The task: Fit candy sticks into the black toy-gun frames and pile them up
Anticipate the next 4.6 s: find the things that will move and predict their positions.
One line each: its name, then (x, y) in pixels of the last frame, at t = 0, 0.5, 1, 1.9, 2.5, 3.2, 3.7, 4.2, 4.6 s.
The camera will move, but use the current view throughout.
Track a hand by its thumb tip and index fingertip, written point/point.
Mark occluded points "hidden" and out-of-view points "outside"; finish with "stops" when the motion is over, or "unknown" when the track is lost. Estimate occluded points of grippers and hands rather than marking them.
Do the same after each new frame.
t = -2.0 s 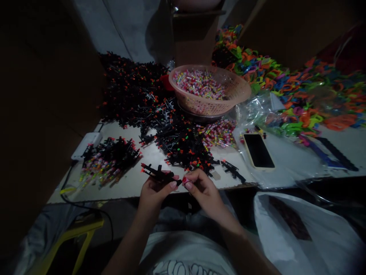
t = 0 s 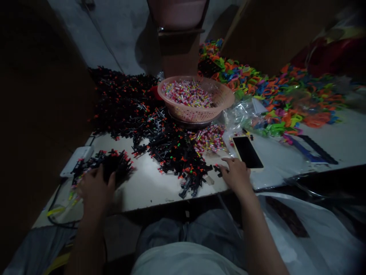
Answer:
black toy gun frame: hidden (166, 167) (154, 178) (146, 190) (147, 194) hidden hidden (155, 187) (153, 194)
left hand: (115, 172)/(105, 166) (169, 171)/(170, 164) (152, 181)/(154, 183) (163, 192)/(159, 189) (165, 196)/(158, 192) unknown
right hand: (221, 165)/(222, 159) (216, 155)/(221, 151) (222, 161)/(223, 158) (177, 192)/(174, 189) (174, 197)/(174, 195) (171, 199)/(171, 197) (177, 194)/(176, 194) (174, 199)/(174, 193) (176, 199)/(173, 196)

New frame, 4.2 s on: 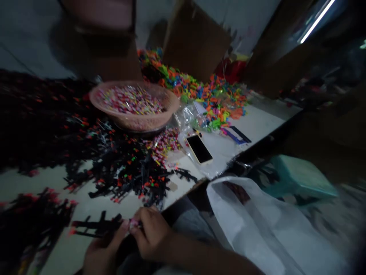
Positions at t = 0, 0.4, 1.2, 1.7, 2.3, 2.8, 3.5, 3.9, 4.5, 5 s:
black toy gun frame: (104, 226) (101, 237) (51, 224) hidden hidden hidden hidden hidden hidden hidden
black toy gun frame: hidden hidden hidden (104, 198) (95, 215) (82, 229) (95, 235) (93, 237) (100, 232) (40, 224)
colorful candy stick: hidden hidden hidden (162, 178) (134, 216) (128, 225) (132, 224) (130, 228) (133, 222) hidden
left hand: (129, 215)/(124, 216) (129, 217)/(129, 215) (64, 225)/(51, 218) (103, 199)/(104, 191) (92, 225)/(91, 212) (96, 230)/(96, 223) (121, 233)/(108, 223) (120, 234)/(115, 225) (118, 221)/(127, 215) (53, 227)/(33, 215)
right hand: (134, 229)/(133, 221) (137, 226)/(132, 226) (171, 166)/(170, 164) (162, 179)/(161, 177) (135, 218)/(134, 218) (129, 227)/(129, 226) (132, 230)/(134, 228) (130, 231)/(125, 233) (129, 228)/(130, 227) (180, 169)/(181, 163)

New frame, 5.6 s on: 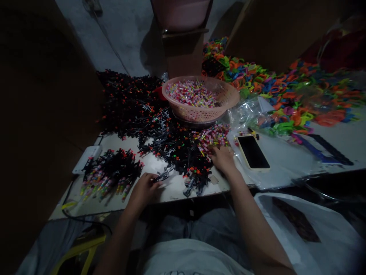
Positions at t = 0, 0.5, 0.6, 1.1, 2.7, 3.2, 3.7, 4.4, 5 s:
black toy gun frame: (163, 176) (172, 188) (170, 190) (152, 204) hidden hidden hidden hidden hidden
colorful candy stick: hidden (187, 179) (186, 185) (175, 188) hidden hidden hidden hidden hidden
heap of loose candy sticks: (213, 138) (213, 138) (213, 138) (213, 138) (208, 138) (204, 139) (207, 139) (213, 147) (213, 147)
black toy gun frame: hidden hidden hidden hidden hidden hidden hidden (187, 178) (179, 177)
left hand: (160, 181)/(159, 178) (168, 192)/(164, 202) (165, 190)/(164, 202) (171, 195)/(170, 190) (117, 167)/(115, 176) (141, 168)/(138, 160) (187, 188)/(186, 178) (179, 179)/(178, 178) (165, 172)/(163, 180)
right hand: (211, 154)/(212, 150) (186, 182)/(185, 175) (179, 188)/(180, 185) (177, 186)/(175, 191) (216, 132)/(217, 130) (205, 131)/(208, 131) (205, 148)/(205, 144) (218, 142)/(217, 138) (201, 187)/(199, 190)

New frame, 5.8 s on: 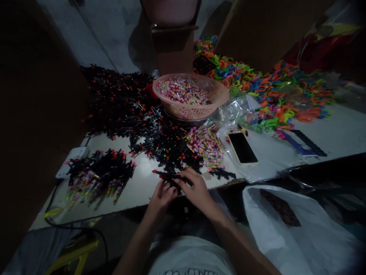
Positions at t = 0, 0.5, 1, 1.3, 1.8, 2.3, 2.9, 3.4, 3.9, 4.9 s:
black toy gun frame: (171, 179) (172, 184) (173, 192) (169, 197) (173, 201) (172, 187) (158, 178) (157, 184) (157, 179) hidden
black toy gun frame: hidden (179, 177) (180, 181) (183, 180) (194, 171) hidden hidden hidden hidden hidden
left hand: (168, 184)/(167, 178) (177, 189)/(176, 182) (177, 196)/(179, 187) (178, 195)/(174, 185) (175, 203)/(174, 192) (176, 187)/(178, 181) (169, 183)/(162, 174) (169, 185)/(167, 181) (168, 183)/(165, 178) unknown
right hand: (177, 179)/(175, 179) (179, 181)/(178, 182) (177, 184)/(179, 187) (185, 178)/(185, 184) (198, 170)/(196, 173) (174, 184)/(180, 193) (178, 188)/(177, 179) (179, 186)/(178, 184) (174, 190)/(174, 186) (200, 169)/(198, 165)

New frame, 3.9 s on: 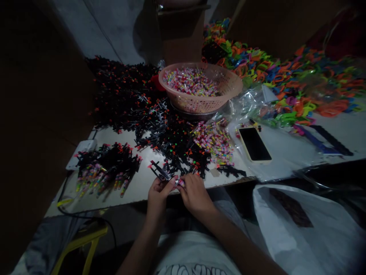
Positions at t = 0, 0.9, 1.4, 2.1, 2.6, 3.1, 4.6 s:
black toy gun frame: hidden (168, 176) (169, 174) (157, 171) (162, 178) (159, 182) (101, 155)
right hand: (180, 186)/(180, 182) (207, 165)/(205, 161) (224, 163)/(226, 161) (227, 163)/(228, 162) (188, 185)/(188, 182) (189, 187)/(190, 187) (215, 163)/(213, 158)

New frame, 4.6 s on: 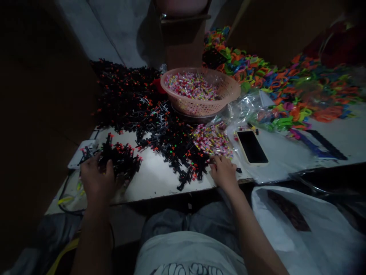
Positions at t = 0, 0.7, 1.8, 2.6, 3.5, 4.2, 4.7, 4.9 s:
black toy gun frame: (184, 180) (176, 179) (162, 178) (106, 158) hidden hidden hidden hidden
black toy gun frame: hidden hidden hidden (176, 168) (157, 177) (165, 177) (160, 176) (160, 177)
colorful candy stick: hidden hidden hidden hidden (223, 158) (176, 184) (180, 183) (180, 184)
left hand: (111, 161)/(103, 154) (175, 186)/(177, 184) (178, 182)/(174, 177) (115, 161)/(102, 154) (154, 186)/(153, 176) (165, 180)/(168, 177) (173, 185)/(168, 178) (175, 185)/(169, 178)
right hand: (214, 165)/(211, 160) (214, 159)/(213, 157) (182, 188)/(183, 185) (220, 163)/(224, 161) (220, 159)/(221, 156) (179, 185)/(172, 179) (181, 185)/(181, 184) (181, 184)/(180, 185)

